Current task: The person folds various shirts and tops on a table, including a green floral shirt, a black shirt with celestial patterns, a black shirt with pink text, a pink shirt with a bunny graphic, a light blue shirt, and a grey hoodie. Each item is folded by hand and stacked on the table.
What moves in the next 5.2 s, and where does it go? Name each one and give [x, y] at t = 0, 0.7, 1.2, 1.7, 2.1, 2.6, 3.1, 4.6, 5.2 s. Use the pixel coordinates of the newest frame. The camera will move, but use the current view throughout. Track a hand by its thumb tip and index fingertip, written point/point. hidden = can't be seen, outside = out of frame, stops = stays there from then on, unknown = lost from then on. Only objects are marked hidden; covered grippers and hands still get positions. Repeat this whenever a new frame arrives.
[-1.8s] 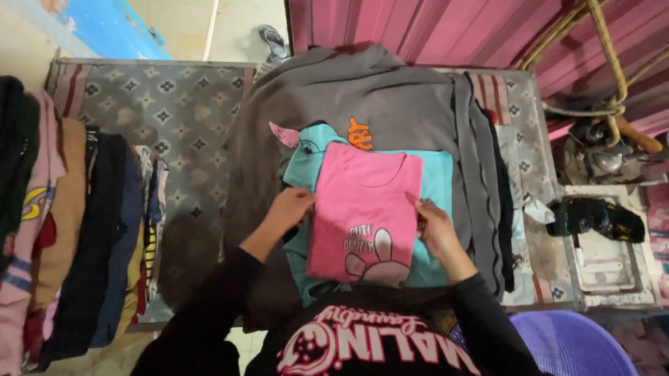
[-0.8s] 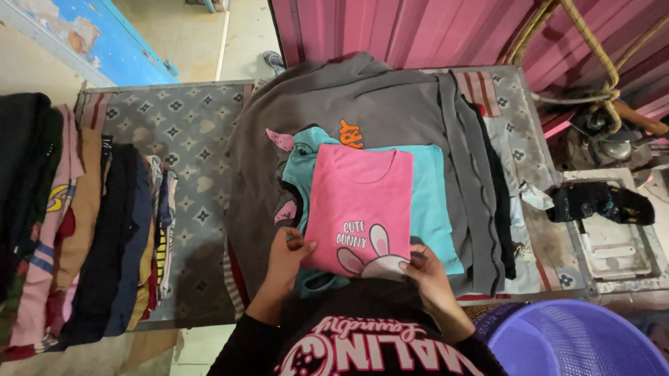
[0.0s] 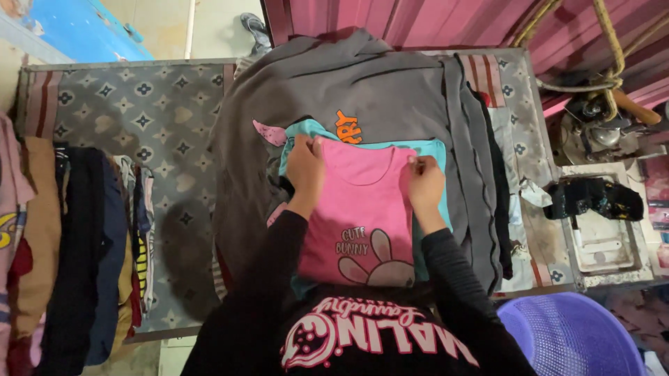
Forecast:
pink bunny T-shirt: [361, 214] [367, 212] [367, 196] [271, 160] outside outside outside hidden hidden
light blue football jersey: [423, 157] [423, 157] [423, 157] [423, 157] [423, 157] [423, 157] [423, 157] [350, 206] [352, 218]
left hand: [319, 142]/[310, 148] [315, 198]/[303, 198] [325, 201]/[314, 198] [104, 207]/[139, 192] outside outside outside [281, 302]/[290, 287] [280, 281]/[280, 281]
right hand: [412, 159]/[419, 161] [418, 199]/[423, 202] [398, 209]/[398, 196] [372, 67]/[355, 72] outside outside outside [431, 277]/[429, 266] [437, 263]/[436, 257]

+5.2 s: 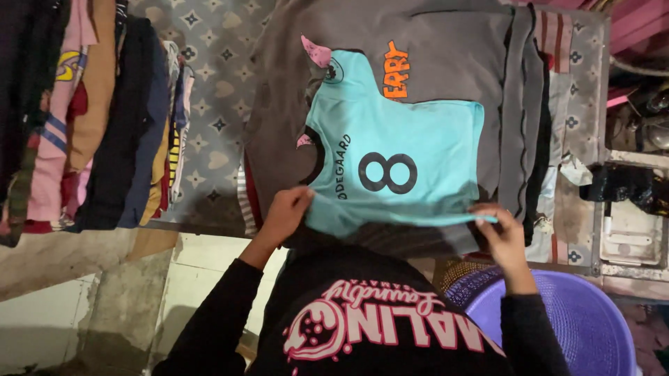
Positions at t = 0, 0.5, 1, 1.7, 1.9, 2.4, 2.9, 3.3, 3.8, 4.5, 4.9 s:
light blue football jersey: [392, 162] [385, 160] [387, 155] [388, 169] [388, 173] [390, 193] [382, 190] [387, 189] [367, 182] [366, 177] [364, 183]
left hand: [316, 202]/[315, 202] [297, 196]/[301, 187] [307, 180]/[316, 171] [311, 123]/[299, 98] [330, 108]/[315, 84] [303, 146]/[308, 146] [342, 157]/[339, 155] [354, 199]/[360, 159] [354, 203]/[363, 170] [352, 197]/[362, 162] [419, 153]/[415, 135]
right hand: [474, 218]/[475, 212] [459, 212]/[465, 200] [459, 215]/[465, 202] [474, 159]/[473, 141] [458, 130]/[452, 109] [467, 178]/[466, 161] [466, 168]/[485, 171] [463, 170]/[481, 175] [403, 168]/[414, 157] [403, 202]/[415, 196] [397, 208]/[420, 200]

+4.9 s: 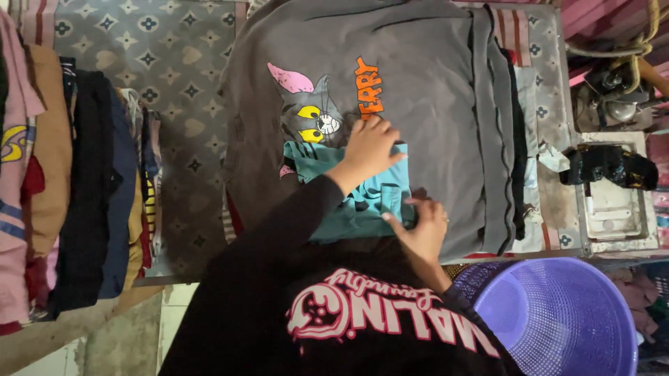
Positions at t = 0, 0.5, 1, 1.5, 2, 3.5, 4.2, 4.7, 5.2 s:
light blue football jersey: [353, 193] [358, 195] [360, 181] [358, 190] [56, 68] [50, 52] outside outside outside
left hand: [402, 158]/[395, 141] [385, 171]/[402, 142] [313, 231]/[342, 216] [288, 188]/[298, 177] outside outside outside outside [283, 246]/[268, 251]
right hand: [389, 216]/[410, 205] [400, 232]/[392, 215] [412, 209]/[380, 220] [380, 179]/[362, 172] outside [23, 137]/outside [296, 181]/[288, 160] [446, 204]/[445, 179] [475, 223]/[481, 204]

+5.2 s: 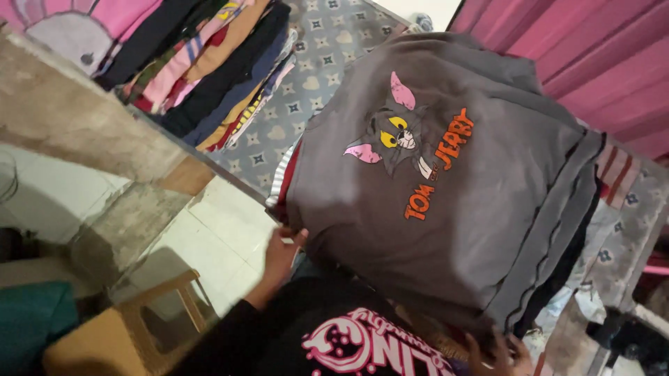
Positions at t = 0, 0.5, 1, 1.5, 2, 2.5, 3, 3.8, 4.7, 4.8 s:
grey Tom and Jerry sweatshirt: [439, 178] [450, 173] [452, 192] [434, 188] [432, 185] [434, 180] [441, 166] [438, 176] [447, 170] [445, 168]
left hand: [307, 231]/[292, 226] [305, 228]/[304, 231] [266, 221]/[275, 220] [298, 145]/[293, 132] [400, 55]/[386, 47] [400, 35]/[393, 26] [329, 133]/[331, 105] [279, 276]/[282, 262] [322, 140]/[314, 138] [304, 139]/[302, 142]
right hand: [473, 335]/[489, 323] [495, 346]/[501, 350] outside [567, 312]/[575, 308] [577, 164]/[595, 160] [632, 197]/[643, 198] [541, 229]/[562, 209] [493, 350]/[484, 335] [549, 299]/[549, 300] [555, 297]/[554, 299]

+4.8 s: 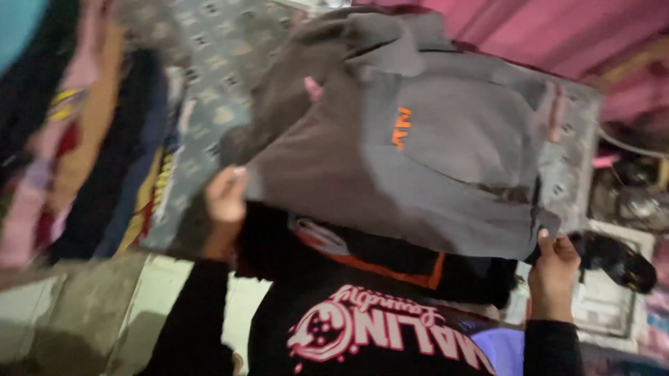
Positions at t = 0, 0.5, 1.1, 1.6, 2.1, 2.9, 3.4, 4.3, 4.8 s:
grey Tom and Jerry sweatshirt: [397, 146] [401, 149] [387, 133] [397, 125] [403, 145] [399, 138] [381, 143] [383, 155] [374, 162]
left hand: [242, 175]/[241, 177] [252, 197]/[239, 193] [253, 196]/[242, 191] [247, 178]/[237, 174] [282, 191]/[305, 180] [275, 165]/[260, 139] [296, 44]/[283, 17] [252, 102]/[270, 102] [243, 81]/[256, 68]
right hand: [536, 232]/[535, 232] [540, 223]/[568, 222] [362, 32]/[381, 12] [529, 208]/[530, 198] [559, 210]/[562, 197] [336, 191]/[327, 152] [495, 69]/[487, 54] [502, 223]/[508, 210] [500, 223]/[502, 202]

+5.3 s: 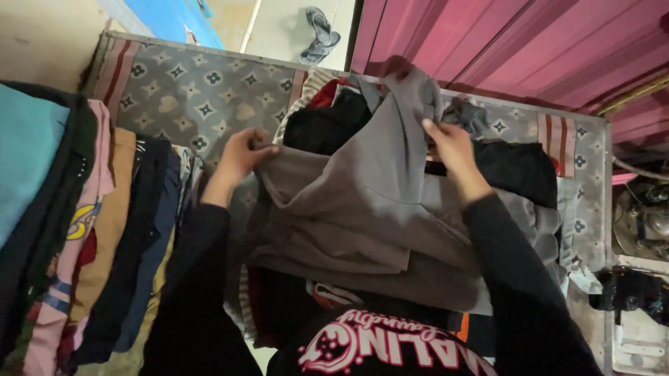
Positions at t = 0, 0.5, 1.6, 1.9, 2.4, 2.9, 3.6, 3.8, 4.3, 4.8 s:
grey Tom and Jerry sweatshirt: [392, 214] [395, 222] [409, 239] [407, 235] [396, 241] [409, 237] [336, 217] [324, 214] [327, 210] [333, 214]
left hand: [274, 149]/[265, 143] [270, 155]/[261, 147] [370, 210]/[380, 174] [396, 220]/[407, 194] [389, 201]/[391, 194] [394, 264]/[400, 230] [291, 179]/[297, 170] [270, 170]/[282, 162] [287, 136]/[276, 121] [287, 144]/[279, 127]
right hand: [429, 126]/[427, 131] [549, 221]/[516, 192] [430, 279]/[439, 238] [452, 295]/[441, 273] [520, 238]/[539, 215] [535, 283]/[546, 263] [282, 239]/[285, 201] [321, 227]/[319, 188] [264, 268]/[254, 226] [270, 253]/[256, 226]

